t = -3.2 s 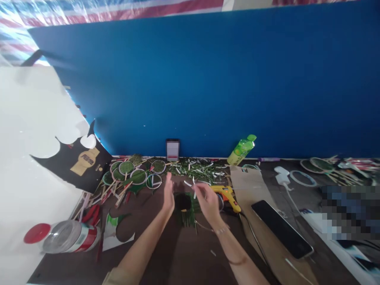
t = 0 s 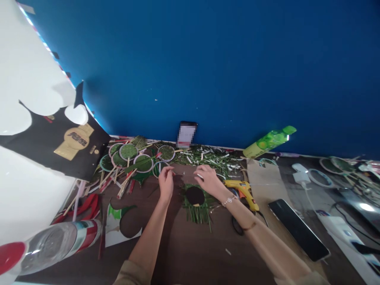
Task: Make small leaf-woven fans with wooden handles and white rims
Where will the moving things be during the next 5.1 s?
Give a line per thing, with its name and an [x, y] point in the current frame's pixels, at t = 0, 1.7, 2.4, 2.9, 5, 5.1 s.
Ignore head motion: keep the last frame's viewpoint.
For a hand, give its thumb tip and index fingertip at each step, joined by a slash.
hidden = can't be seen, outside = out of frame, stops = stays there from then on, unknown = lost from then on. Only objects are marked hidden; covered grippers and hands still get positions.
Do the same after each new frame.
yellow hot glue gun: [244, 189] [244, 189] [244, 189] [244, 189] [249, 180] [256, 182]
right hand: [197, 176]/[195, 175] [195, 184]/[198, 185] [219, 156]/[220, 161] [205, 183]/[205, 186] [245, 185]/[244, 185] [224, 185]/[221, 186]

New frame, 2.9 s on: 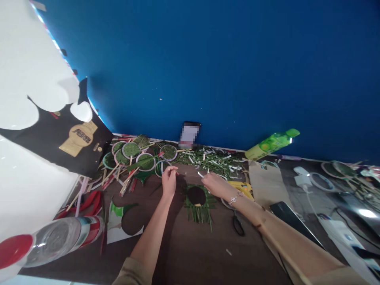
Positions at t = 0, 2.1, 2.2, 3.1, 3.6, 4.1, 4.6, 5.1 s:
yellow hot glue gun: [245, 189] [251, 182] [257, 184] stops
right hand: [207, 184]/[207, 186] [248, 186]/[246, 186] [226, 186]/[223, 187] [209, 190]/[206, 191] [205, 187]/[204, 190] [205, 166]/[205, 167] [198, 184]/[198, 184] [199, 182]/[198, 183]

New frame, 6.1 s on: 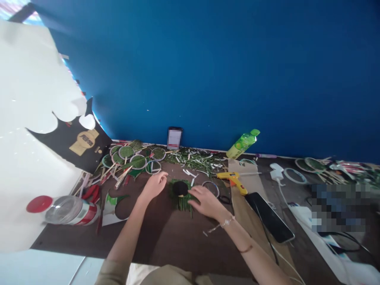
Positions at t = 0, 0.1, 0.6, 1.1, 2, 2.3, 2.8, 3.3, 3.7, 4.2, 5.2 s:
woven green leaf mat with black disc: [180, 192] [180, 192] [181, 192] [182, 188] [182, 170] [181, 166] [185, 163] [186, 182] [176, 182] [176, 190] [177, 193]
left hand: [164, 180]/[169, 177] [163, 188]/[170, 183] [164, 199]/[171, 189] [172, 190]/[179, 182] [178, 179]/[179, 173] [179, 175]/[178, 168] [175, 165]/[175, 161] [171, 175]/[175, 173] [173, 190]/[173, 184] [174, 194]/[173, 189] [177, 199]/[178, 191]
right hand: [191, 198]/[188, 192] [188, 209]/[185, 200] [192, 203]/[187, 201] [193, 187]/[190, 189] [186, 176]/[190, 178] [185, 172]/[191, 173] [189, 168]/[190, 168] [198, 183]/[192, 182] [186, 189]/[185, 186] [185, 196]/[183, 193] [183, 198]/[179, 195]

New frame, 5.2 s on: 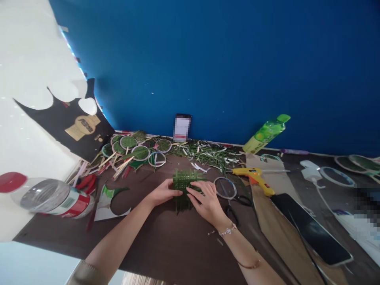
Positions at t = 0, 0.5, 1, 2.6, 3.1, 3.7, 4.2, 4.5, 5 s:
woven green leaf mat with black disc: [184, 188] [184, 189] [184, 190] [180, 171] [169, 167] [172, 170] [176, 173] [178, 176] [178, 176]
black-handled scissors: [233, 207] [233, 207] [233, 207] hidden [202, 190] [191, 199] stops
left hand: [183, 194]/[186, 186] [184, 195]/[186, 187] [184, 195]/[185, 188] [171, 175]/[173, 168] [166, 170]/[161, 169] [169, 172]/[167, 172] [174, 174]/[172, 171] [176, 177]/[174, 171] [176, 178]/[174, 171]

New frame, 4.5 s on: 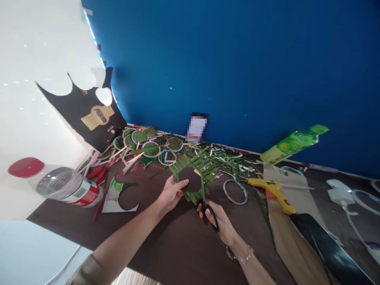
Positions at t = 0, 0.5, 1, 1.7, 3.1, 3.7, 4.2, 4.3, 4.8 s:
right hand: [205, 208]/[200, 213] [205, 209]/[200, 214] [204, 208]/[199, 212] [202, 205]/[201, 213] [202, 204]/[204, 214] [206, 205]/[210, 216] stops

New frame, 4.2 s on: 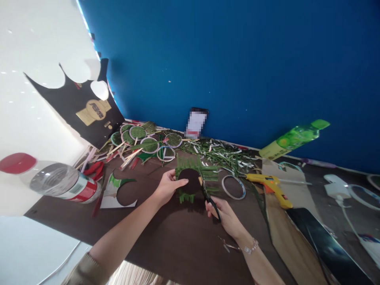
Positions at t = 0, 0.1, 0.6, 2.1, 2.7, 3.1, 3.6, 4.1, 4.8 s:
woven green leaf mat with black disc: [190, 180] [190, 180] [190, 181] [191, 184] [190, 185] [189, 188] [188, 192] [188, 198] [193, 180]
black-handled scissors: [208, 199] [209, 199] [210, 199] [210, 200] [211, 201] [210, 203] [212, 206] [215, 211] [211, 199]
left hand: [189, 181]/[186, 175] [188, 181]/[185, 175] [189, 182]/[186, 175] [190, 184]/[188, 178] [189, 184]/[188, 178] [189, 188]/[189, 184] [188, 192]/[187, 188] [189, 196]/[179, 193] [190, 182]/[187, 180]
right hand: [207, 202]/[210, 212] [207, 202]/[210, 212] [206, 203]/[210, 211] [208, 203]/[211, 213] [209, 205]/[213, 214] [208, 208]/[213, 216] [210, 212]/[217, 218] [209, 215]/[220, 221] [209, 205]/[209, 211]

